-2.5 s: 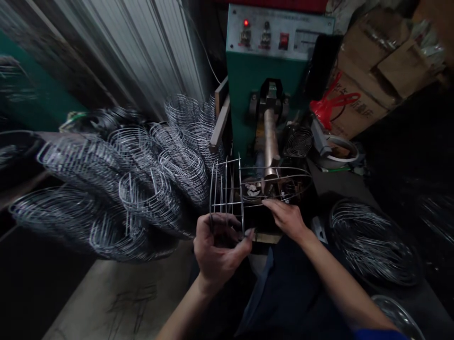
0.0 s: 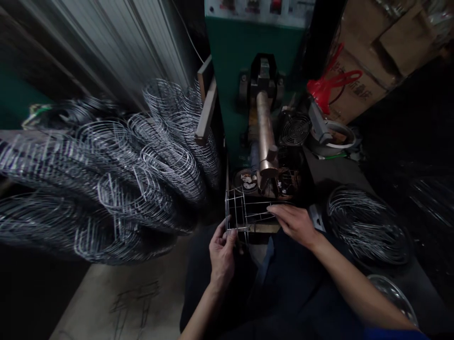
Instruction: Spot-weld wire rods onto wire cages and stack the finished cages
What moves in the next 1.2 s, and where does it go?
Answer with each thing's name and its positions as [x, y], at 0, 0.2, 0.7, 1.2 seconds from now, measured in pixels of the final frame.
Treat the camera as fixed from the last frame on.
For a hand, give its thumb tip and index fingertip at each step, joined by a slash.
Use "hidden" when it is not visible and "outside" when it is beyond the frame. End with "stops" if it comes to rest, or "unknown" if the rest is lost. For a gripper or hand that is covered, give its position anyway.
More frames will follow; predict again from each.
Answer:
curved wire cage: [245, 212] [243, 206] [239, 199] [240, 199]
left hand: [236, 227]/[229, 216] [234, 222]/[227, 211] [228, 213]/[223, 204] [228, 212]/[223, 204]
right hand: [277, 214]/[265, 211] [275, 209]/[262, 205] [271, 200]/[256, 196] [273, 195]/[269, 192]

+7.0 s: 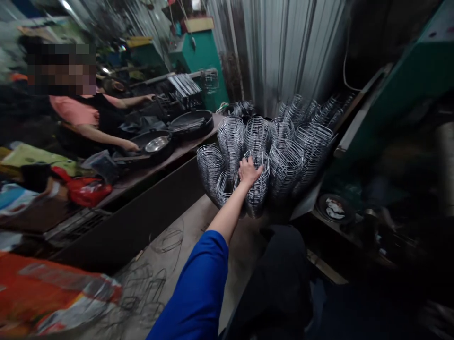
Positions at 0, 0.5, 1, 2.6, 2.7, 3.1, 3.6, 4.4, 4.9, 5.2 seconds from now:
curved wire cage: [255, 165] [239, 170] [336, 278] outside outside [362, 316] [356, 252] [371, 234] [371, 227] [376, 223]
bent wire rod: hidden hidden hidden hidden hidden outside [419, 282] [402, 249] [399, 242] [401, 238]
left hand: [262, 166]/[253, 160] [253, 157]/[241, 147] [331, 275]/[330, 263] outside/[376, 339] outside outside/[351, 321] [358, 265]/[346, 260] [378, 249]/[360, 244] [379, 238]/[361, 235] [383, 235]/[365, 234]

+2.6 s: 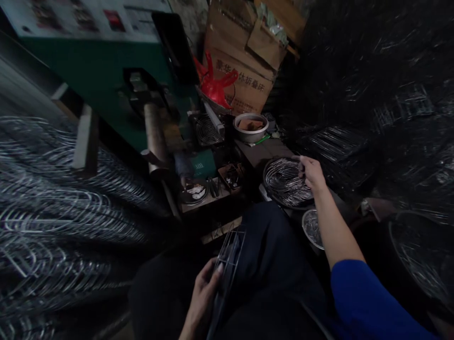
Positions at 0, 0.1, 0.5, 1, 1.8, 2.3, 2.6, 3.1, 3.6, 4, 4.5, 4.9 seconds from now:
curved wire cage: [228, 269] [228, 269] [204, 268] [169, 239] [170, 215] [169, 208] [169, 203] [171, 199] [171, 196] [174, 198] [179, 202] [180, 200]
bent wire rod: [291, 160] [283, 162] [239, 188] [207, 212] [194, 201] [193, 198] [194, 193] [196, 190] [196, 187] [194, 187] [205, 182] [206, 181]
left hand: [225, 267]/[227, 258] [219, 268]/[229, 259] [204, 286]/[206, 276] [171, 250]/[172, 250] [175, 222]/[175, 226] [173, 214]/[174, 218] [173, 209]/[175, 214] [175, 205]/[177, 210] [174, 203]/[177, 207] [175, 203]/[177, 207] [185, 207]/[180, 208] [189, 202]/[181, 201]
right hand: [301, 155]/[294, 159] [294, 160]/[289, 158] [249, 188]/[248, 186] [219, 204]/[236, 206] [203, 194]/[220, 193] [202, 187]/[219, 187] [203, 184]/[219, 184] [205, 180]/[221, 181] [204, 179]/[220, 179] [205, 178]/[216, 181] [268, 178]/[272, 177] [284, 173]/[284, 174]

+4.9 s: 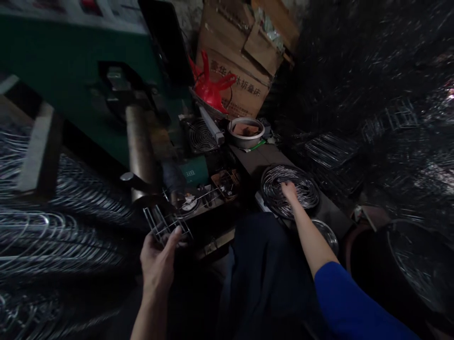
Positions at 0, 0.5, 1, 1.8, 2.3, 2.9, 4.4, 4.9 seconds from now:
curved wire cage: [169, 225] [159, 239] [158, 249] [162, 234] [163, 233] [170, 261] [169, 238] [169, 231]
bent wire rod: [201, 198] [192, 223] hidden hidden hidden hidden hidden hidden
bent wire rod: hidden [240, 171] [196, 214] [200, 208] [203, 205] [196, 220] hidden hidden
left hand: [181, 228]/[170, 224] [172, 252]/[160, 243] [168, 265]/[158, 253] [171, 247]/[162, 237] [173, 243]/[163, 234] [145, 293]/[126, 271] [174, 266]/[157, 248] [174, 254]/[159, 239]
right hand: [283, 183]/[283, 184] [258, 172]/[261, 176] [209, 203]/[226, 205] [209, 195]/[225, 197] [210, 193]/[224, 195] [223, 207]/[227, 208] [202, 204]/[218, 204] [200, 198]/[216, 197]

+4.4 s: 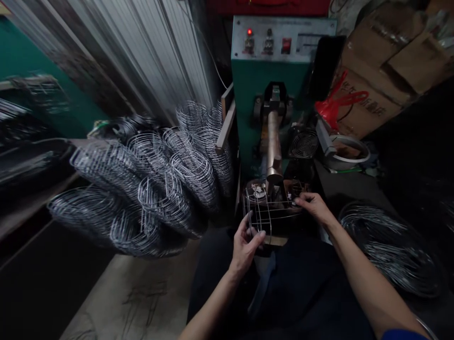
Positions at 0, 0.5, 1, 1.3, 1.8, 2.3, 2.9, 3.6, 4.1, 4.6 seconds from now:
curved wire cage: [262, 210] [262, 205] [263, 204] [263, 205] [263, 203] [264, 201] [264, 196] [268, 202] [259, 299] [281, 316]
left hand: [264, 231]/[251, 211] [265, 223]/[253, 206] [265, 221]/[254, 204] [265, 221]/[254, 204] [265, 221]/[254, 205] [266, 220]/[256, 206] [266, 210]/[255, 198] [263, 214]/[255, 204] [229, 330]/[246, 318] [248, 283]/[250, 262]
right hand: [294, 199]/[304, 207] [292, 194]/[302, 201] [292, 192]/[302, 199] [291, 191]/[302, 198] [292, 191]/[301, 197] [293, 197]/[298, 204] [290, 190]/[297, 197] [307, 196]/[308, 191] [306, 244]/[296, 234] [283, 251]/[274, 245]

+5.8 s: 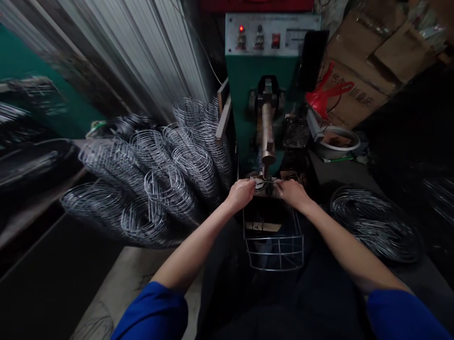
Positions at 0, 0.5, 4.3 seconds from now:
curved wire cage: [274, 236] [274, 234] [245, 215]
left hand: [253, 187]/[254, 191] [253, 184]/[254, 187] [249, 241]/[233, 222]

